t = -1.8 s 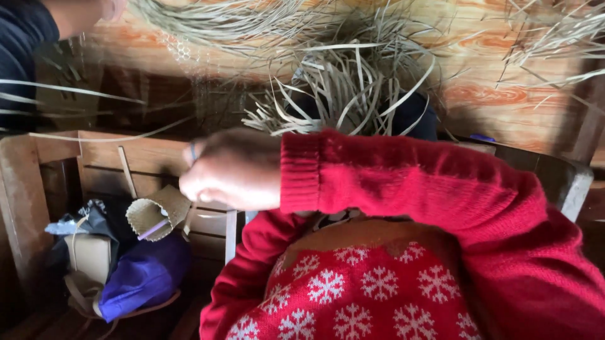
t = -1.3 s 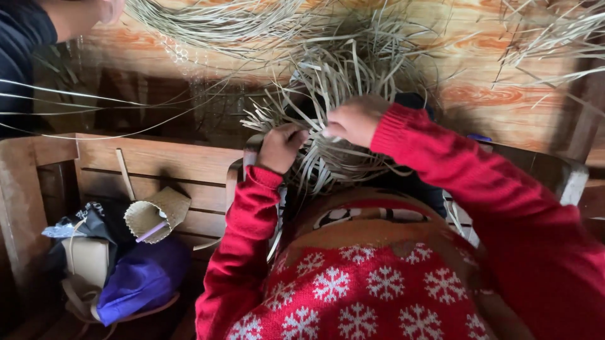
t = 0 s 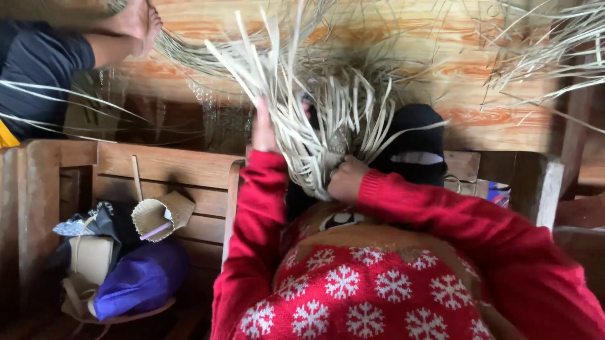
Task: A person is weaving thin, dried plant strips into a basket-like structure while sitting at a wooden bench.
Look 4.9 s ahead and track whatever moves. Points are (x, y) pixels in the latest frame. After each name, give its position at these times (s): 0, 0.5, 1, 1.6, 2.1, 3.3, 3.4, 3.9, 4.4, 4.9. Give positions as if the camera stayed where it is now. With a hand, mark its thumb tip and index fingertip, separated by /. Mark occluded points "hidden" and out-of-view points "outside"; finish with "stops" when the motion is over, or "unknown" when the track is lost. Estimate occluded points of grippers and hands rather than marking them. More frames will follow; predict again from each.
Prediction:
partly woven straw basket with loose strips: (333, 142) (329, 145) (327, 147) (328, 146) (329, 150) (336, 148) (338, 162) (329, 157) (331, 171) (325, 155)
left hand: (257, 96)/(298, 99) (293, 142)/(291, 135) (299, 160)/(289, 156) (302, 156)/(296, 153) (307, 148)/(309, 151) (338, 199)/(336, 198) (336, 197)/(335, 197) (334, 190)/(337, 195) (322, 187)/(325, 193) (315, 183)/(317, 193)
right hand: (323, 192)/(338, 186) (332, 197)/(343, 196) (335, 196)/(344, 198) (338, 195)/(349, 197) (357, 158)/(360, 160) (367, 158)/(368, 150) (370, 169)/(367, 163) (321, 172)/(334, 170) (316, 147)/(312, 134) (324, 187)/(328, 178)

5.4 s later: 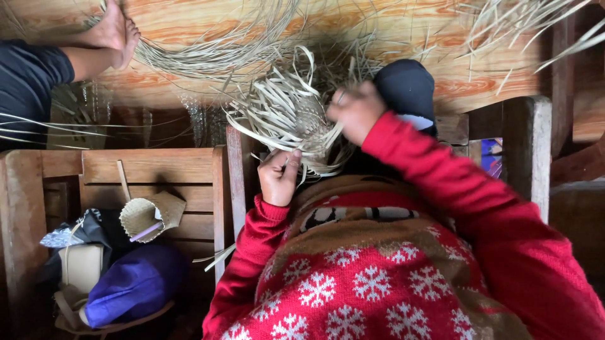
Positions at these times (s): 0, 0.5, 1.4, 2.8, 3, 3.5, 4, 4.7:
partly woven straw basket with loose strips: (307, 125) (311, 126) (300, 118) (314, 114) (316, 112) (316, 114) (313, 115) (309, 112)
left hand: (299, 152)/(301, 165) (305, 154)/(306, 165) (309, 148)/(311, 148) (309, 142)/(308, 144) (307, 140)/(305, 143) stops
right hand: (340, 117)/(337, 112) (440, 124)/(411, 109) (288, 143)/(291, 139) (311, 151)/(317, 145) (310, 150)/(315, 146) (315, 152)/(319, 150) (313, 147)/(320, 149) (317, 146)/(327, 148)

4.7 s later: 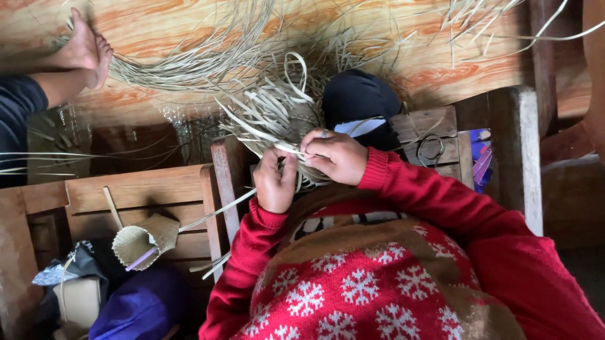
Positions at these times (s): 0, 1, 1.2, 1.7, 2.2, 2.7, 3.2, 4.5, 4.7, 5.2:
left hand: (290, 154)/(286, 157) (283, 163)/(279, 162) (284, 161)/(285, 161) (280, 165)/(279, 166) (284, 158)/(281, 163) (281, 161)/(280, 159) (284, 158)/(283, 156) (289, 159)/(284, 162) (290, 160)/(287, 162) (293, 163)/(290, 170)
right hand: (303, 160)/(313, 161) (279, 146)/(284, 146) (270, 151)/(277, 152) (282, 164)/(290, 166) (267, 155)/(273, 153) (261, 179)/(269, 165) (297, 159)/(306, 157) (312, 173)/(313, 169) (309, 168)/(313, 167) (283, 141)/(286, 140)

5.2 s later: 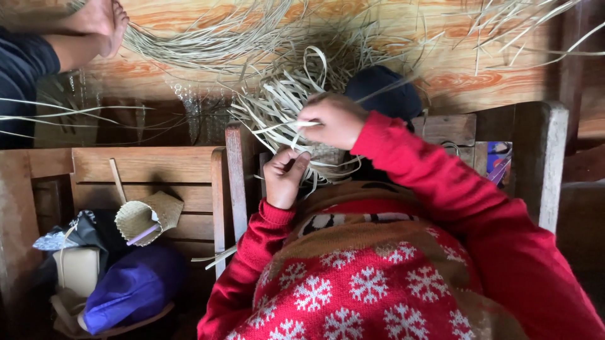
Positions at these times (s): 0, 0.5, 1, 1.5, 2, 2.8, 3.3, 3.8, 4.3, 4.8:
left hand: (311, 155)/(307, 162) (301, 157)/(300, 166) (302, 156)/(304, 157) (299, 157)/(301, 154) (296, 153)/(301, 155) (299, 150)/(299, 158) (304, 153)/(306, 148) (300, 152)/(300, 147) (299, 153)/(299, 157) (300, 148)/(300, 148)
right hand: (304, 131)/(307, 131) (284, 147)/(283, 144) (273, 156)/(272, 152) (316, 165)/(322, 155) (315, 167)/(338, 155) (315, 158)/(322, 159) (298, 146)/(306, 143) (284, 155)/(291, 141) (282, 146)/(297, 136) (314, 165)/(319, 154)

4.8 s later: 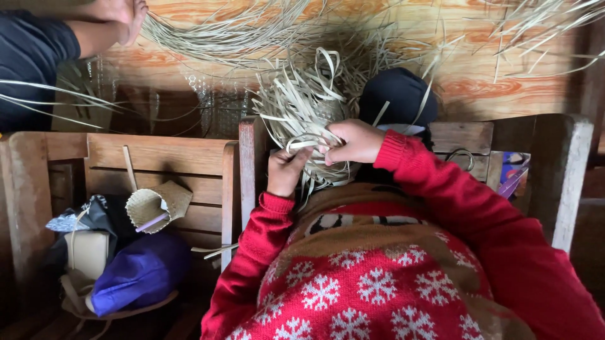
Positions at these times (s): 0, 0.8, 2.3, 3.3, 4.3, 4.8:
partly woven straw basket with loose strips: (319, 125) (320, 121) (323, 125) (331, 128) (322, 131) (321, 133)
left hand: (314, 145)/(314, 145) (313, 148)/(314, 142) (261, 155)/(289, 159) (309, 146)/(307, 150) (315, 143)/(315, 142) (314, 149)/(316, 150)
right hand: (327, 163)/(333, 153) (328, 139)/(330, 138) (332, 193)/(351, 177) (329, 202)/(340, 175) (308, 125)/(310, 129) (299, 124)/(302, 127)

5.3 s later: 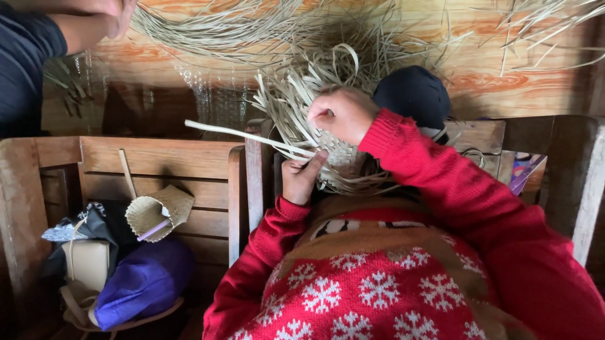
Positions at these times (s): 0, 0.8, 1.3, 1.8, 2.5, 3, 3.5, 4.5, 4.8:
partly woven straw basket with loose strips: (333, 140) (334, 137) (333, 139) (334, 139) (333, 138) (325, 140) (329, 135) (396, 179) (361, 178)
left hand: (328, 154)/(325, 150) (328, 155)/(325, 152) (329, 154)/(324, 153) (331, 152)/(323, 154) (330, 151)/(320, 156) (328, 152)/(321, 152) (324, 157)/(320, 160) (358, 222)/(361, 221) (350, 219)/(351, 212)
right hand: (314, 120)/(311, 121) (317, 119)/(324, 127) (306, 129)/(311, 129) (327, 120)/(327, 119) (326, 125)/(322, 133) (306, 118)/(307, 114) (325, 154)/(318, 151) (238, 332)/outside (341, 163)/(341, 166)

